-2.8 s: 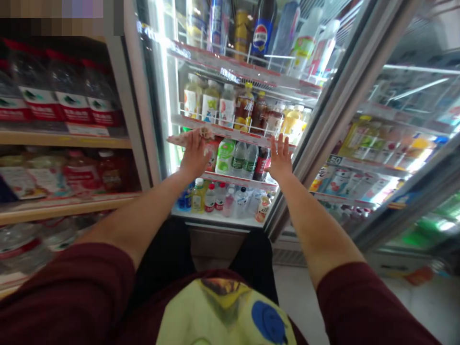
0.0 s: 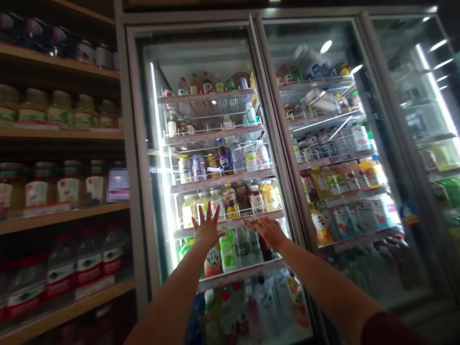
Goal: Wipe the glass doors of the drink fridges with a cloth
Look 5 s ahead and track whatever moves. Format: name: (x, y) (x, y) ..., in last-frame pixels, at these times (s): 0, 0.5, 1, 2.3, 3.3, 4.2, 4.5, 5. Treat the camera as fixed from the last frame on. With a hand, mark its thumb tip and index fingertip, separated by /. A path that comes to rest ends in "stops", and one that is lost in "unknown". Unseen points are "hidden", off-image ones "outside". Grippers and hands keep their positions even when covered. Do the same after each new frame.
patterned beige cloth: (256, 223) (265, 226) (261, 225) (241, 204) (253, 213) (271, 255) (266, 213) (255, 228)
left hand: (224, 232)/(220, 206) (228, 222)/(219, 202) (224, 224)/(218, 204) (225, 239)/(222, 209) stops
right hand: (260, 227)/(253, 224) (267, 235)/(262, 224) (262, 228)/(256, 220) (248, 212)/(239, 203) (261, 214)/(251, 209) (278, 258)/(264, 251) (270, 224)/(262, 214) (262, 235)/(254, 227)

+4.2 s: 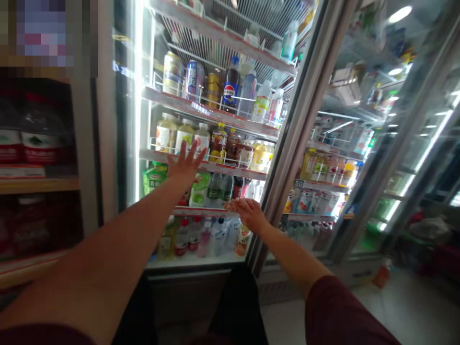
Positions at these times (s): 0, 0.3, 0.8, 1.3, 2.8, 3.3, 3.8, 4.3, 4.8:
patterned beige cloth: (237, 205) (249, 170) (233, 179) (232, 178) (214, 196) (234, 214) (242, 220) (234, 206) (221, 201)
left hand: (198, 178)/(205, 148) (199, 178)/(204, 148) (199, 178)/(204, 149) (183, 188)/(182, 159) (177, 194)/(182, 163) (177, 194)/(181, 164) (177, 194)/(180, 165) (178, 195)/(181, 166) (174, 198)/(182, 166)
right hand: (243, 209)/(232, 201) (249, 180)/(245, 169) (237, 188)/(231, 178) (236, 187)/(229, 177) (221, 198)/(210, 192) (242, 212)/(232, 209) (249, 219)/(240, 217) (242, 209)/(233, 202) (228, 203)/(217, 199)

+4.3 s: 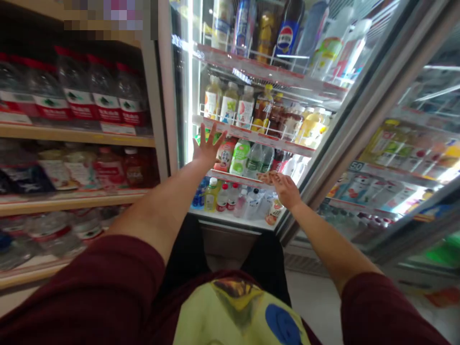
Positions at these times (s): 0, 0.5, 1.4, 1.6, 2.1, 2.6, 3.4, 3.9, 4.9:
patterned beige cloth: (270, 178) (258, 171) (271, 145) (288, 116) (303, 118) (320, 119) (270, 101) (285, 103) (293, 162)
right hand: (278, 183)/(270, 174) (266, 174)/(255, 169) (275, 149)/(266, 139) (294, 130)/(288, 116) (305, 134)/(302, 119) (320, 136)/(322, 119) (277, 112)/(268, 99) (291, 116)/(283, 103) (299, 168)/(289, 160)

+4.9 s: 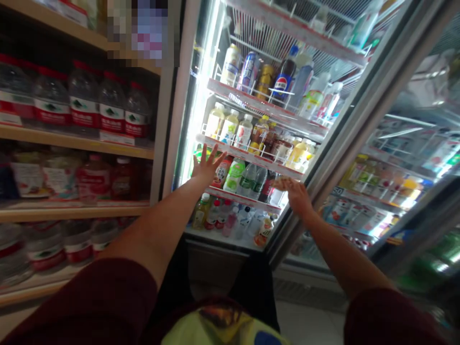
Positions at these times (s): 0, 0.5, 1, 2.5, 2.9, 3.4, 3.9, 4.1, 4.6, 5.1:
patterned beige cloth: (285, 184) (265, 199) (256, 177) (263, 156) (281, 175) (270, 205) (254, 177) (257, 159) (243, 171) (242, 164)
right hand: (290, 190)/(281, 182) (275, 202)/(265, 195) (264, 181)/(256, 172) (270, 159)/(262, 153) (288, 178)/(279, 173) (275, 207)/(266, 203) (262, 181)/(252, 174) (261, 172)/(257, 159) (245, 175)/(238, 169) (247, 166)/(238, 161)

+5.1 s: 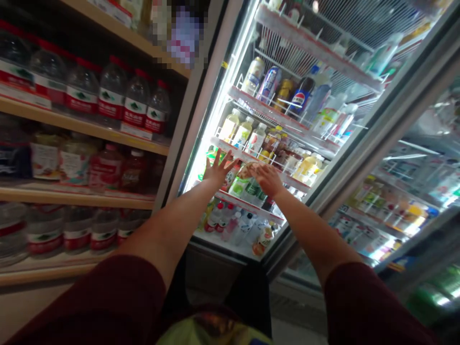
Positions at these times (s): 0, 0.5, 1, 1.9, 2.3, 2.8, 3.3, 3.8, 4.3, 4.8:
patterned beige cloth: (252, 170) (256, 162) (288, 155) (300, 158) (293, 164) (275, 169) (231, 187) (212, 156) (229, 168) (248, 139)
left hand: (225, 182)/(238, 158) (225, 182)/(236, 159) (224, 182)/(237, 158) (225, 181)/(236, 158) (224, 181)/(236, 158) (224, 181)/(234, 159) (234, 183)/(235, 174) (221, 154)/(214, 150) (231, 178)/(241, 169) (251, 157)/(251, 149)
right hand: (257, 173)/(248, 166) (262, 166)/(253, 158) (290, 164)/(282, 154) (302, 170)/(298, 158) (294, 176)/(291, 166) (277, 180)/(273, 170) (227, 191)/(223, 179) (277, 173)/(289, 151) (285, 187)/(293, 156) (285, 184)/(293, 156)

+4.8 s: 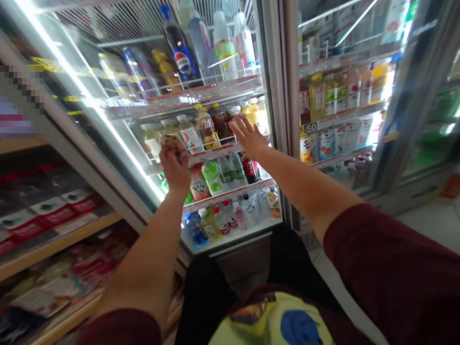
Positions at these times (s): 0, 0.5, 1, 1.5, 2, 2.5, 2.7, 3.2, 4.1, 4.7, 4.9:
patterned beige cloth: (172, 147) (180, 139) (190, 142) (186, 137) (192, 159) (200, 175) (176, 146) (188, 144) (193, 150) (177, 135) (193, 151)
left hand: (191, 159)/(187, 151) (197, 159)/(194, 142) (203, 160)/(207, 147) (200, 156)/(203, 143) (200, 172)/(204, 164) (204, 186)/(209, 181) (195, 160)/(192, 148) (210, 161)/(208, 148) (206, 166)/(208, 156) (196, 153)/(197, 140) (207, 168)/(208, 155)
right hand: (244, 154)/(228, 124) (241, 153)/(229, 124) (239, 155)/(229, 124) (242, 155)/(230, 125) (242, 153)/(231, 126) (243, 154)/(231, 128) (243, 153)/(232, 127) (244, 156)/(230, 128) (243, 160)/(229, 133) stops

